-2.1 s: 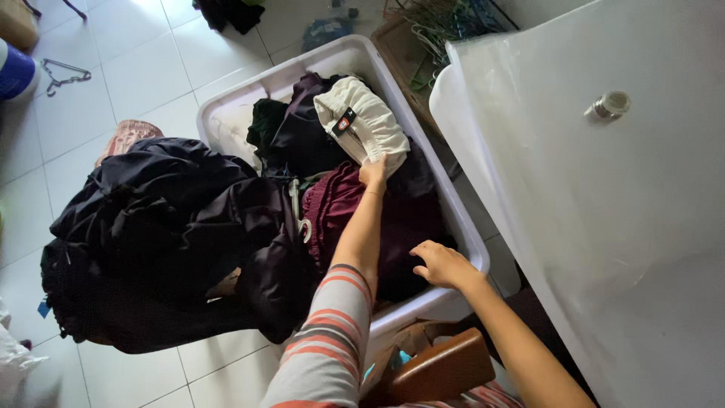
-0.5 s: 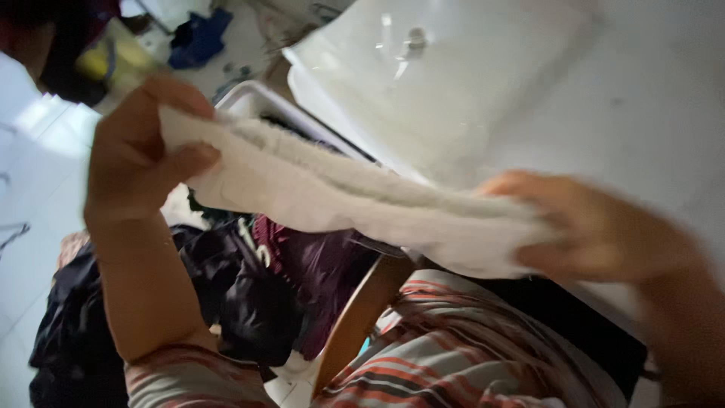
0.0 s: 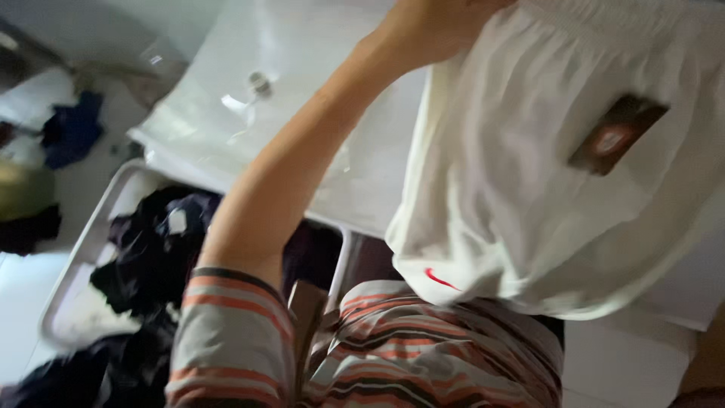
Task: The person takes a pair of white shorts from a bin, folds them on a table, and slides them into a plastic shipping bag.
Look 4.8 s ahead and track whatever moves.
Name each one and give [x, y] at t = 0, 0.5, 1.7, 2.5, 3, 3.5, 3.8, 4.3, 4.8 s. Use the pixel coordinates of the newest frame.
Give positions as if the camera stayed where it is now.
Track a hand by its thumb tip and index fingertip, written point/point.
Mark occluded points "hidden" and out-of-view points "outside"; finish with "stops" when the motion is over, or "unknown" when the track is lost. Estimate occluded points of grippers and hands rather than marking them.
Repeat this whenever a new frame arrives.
white shorts with red logo: [555, 170] [523, 139] [521, 150] [484, 160] [487, 125] [503, 134] [510, 130] [502, 141] [495, 149]
left hand: outside [389, 94]/[371, 83] [471, 248]/[473, 249] [385, 53]/[376, 55] [385, 14]/[383, 13] [409, 72]/[384, 73] [389, 121]/[385, 134] [364, 146]/[352, 142] [357, 163]/[341, 161]

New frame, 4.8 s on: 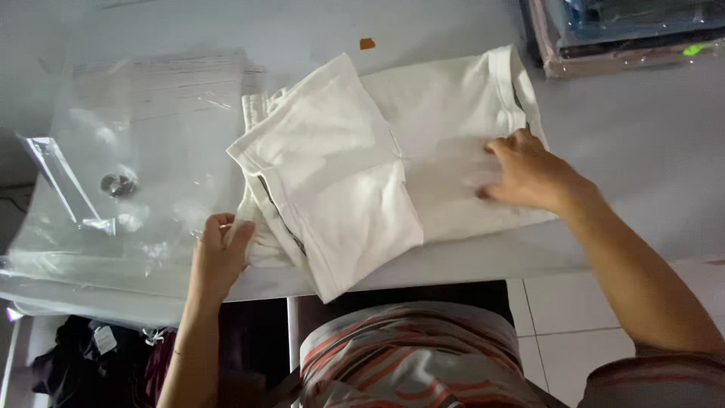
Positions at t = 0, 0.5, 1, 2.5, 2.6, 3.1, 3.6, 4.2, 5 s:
left hand: [252, 224]/[241, 223] [263, 229]/[238, 217] [309, 236]/[270, 204] [242, 86]/[238, 101] [246, 91]/[235, 95] [258, 93]/[240, 117] [251, 99]/[250, 109] [258, 101]/[257, 81] [259, 214]/[236, 194]
right hand: [483, 203]/[489, 153] [484, 148]/[471, 115] [451, 99]/[476, 65] [502, 62]/[521, 37] [497, 66]/[516, 49] [495, 58]/[509, 71] [498, 72]/[509, 56] [457, 88]/[470, 59] [509, 200]/[536, 181]

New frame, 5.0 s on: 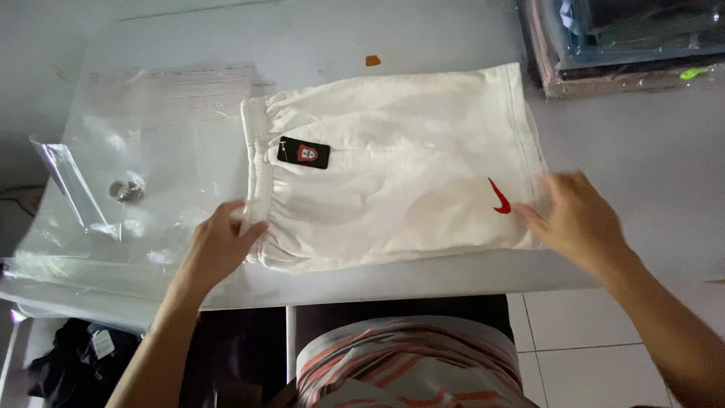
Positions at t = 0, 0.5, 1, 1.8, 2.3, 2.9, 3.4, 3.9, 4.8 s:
left hand: [265, 224]/[243, 203] [242, 233]/[240, 230] [248, 226]/[241, 235] [280, 128]/[277, 111] [282, 107]/[267, 103] [399, 170]/[385, 129] [460, 226]/[448, 172] [471, 297]/[492, 266] [392, 139]/[382, 110]
right hand: [511, 214]/[538, 195] [555, 237]/[548, 231] [545, 230]/[558, 236] [416, 145]/[419, 111] [454, 100]/[471, 75] [453, 99]/[471, 74] [416, 109]/[417, 87] [454, 94]/[463, 65] [485, 175]/[509, 139]

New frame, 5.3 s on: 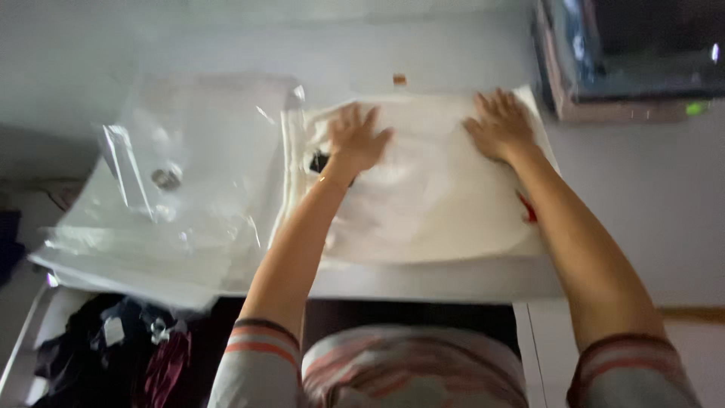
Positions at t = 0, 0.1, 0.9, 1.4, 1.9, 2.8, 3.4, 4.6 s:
white shorts with red logo: [417, 179] [422, 183] [415, 40] [409, 195] [409, 193] [403, 188] [403, 188] [397, 178]
left hand: [390, 129]/[375, 111] [360, 121]/[347, 109] [201, 61]/[206, 49] [282, 292]/[298, 265] [292, 134]/[275, 144] [420, 188]/[402, 157] [476, 284]/[486, 241] [482, 219]/[516, 185]
right hand: [465, 121]/[478, 100] [485, 114]/[494, 94] [617, 69]/[637, 41] [554, 268]/[539, 253] [483, 120]/[488, 105] [417, 167]/[419, 141] [461, 104]/[476, 88] [484, 90]/[499, 100]

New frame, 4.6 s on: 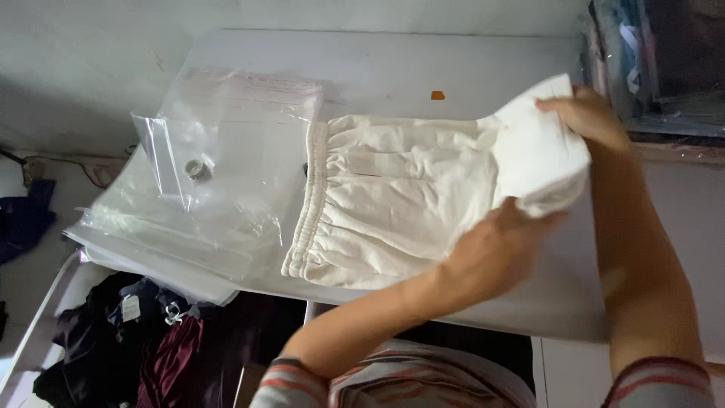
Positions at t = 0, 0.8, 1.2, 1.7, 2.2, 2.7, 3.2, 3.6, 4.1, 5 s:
white shorts with red logo: [436, 193] [372, 205] [374, 206] [364, 204] [367, 207] [367, 207] [367, 207] [375, 208] [468, 205] [454, 196]
clear plastic bag: [232, 161] [232, 161] [232, 161] [232, 161] [232, 161] [232, 161] [232, 161] [232, 161] [232, 161] [238, 175]
left hand: [521, 245]/[563, 214] [318, 269]/[301, 237] [339, 269]/[323, 234] [430, 267]/[436, 223] [369, 247]/[331, 206] [352, 246]/[327, 209] [336, 235]/[311, 208] [332, 233]/[304, 212] [250, 209]/[248, 197] [185, 205]/[182, 206]
right hand: [532, 109]/[547, 119] [317, 138]/[335, 109] [396, 109]/[427, 95] [369, 133]/[372, 117] [329, 148]/[328, 114] [352, 229]/[356, 190] [395, 180]/[416, 152] [412, 162]/[429, 163] [515, 149]/[548, 132] [221, 145]/[193, 108]

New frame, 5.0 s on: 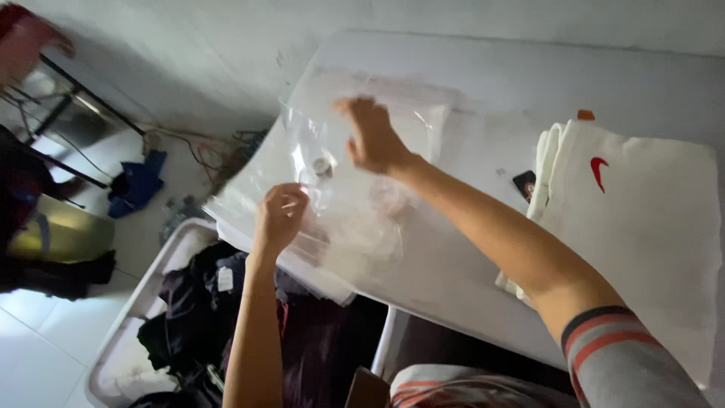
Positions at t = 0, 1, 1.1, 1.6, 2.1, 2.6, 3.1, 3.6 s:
white shorts with red logo: [621, 244] [621, 244] [621, 244] [621, 244] [621, 244] [621, 244] [615, 245] [677, 261]
clear plastic bag: [362, 176] [345, 166] [333, 154] [351, 159] [419, 132] [473, 199] [470, 209] [502, 183]
left hand: [309, 198]/[305, 199] [333, 230]/[338, 227] [342, 243]/[350, 239] [326, 193]/[318, 178] [321, 156]/[323, 149] [446, 163]/[422, 147] [532, 222]/[518, 153] [549, 157]/[557, 140]
right hand: [348, 144]/[332, 107] [333, 151]/[335, 153] [347, 118]/[350, 124] [375, 144]/[378, 133] [467, 200]/[468, 198] [568, 241]/[563, 242] [633, 187]/[642, 169] outside

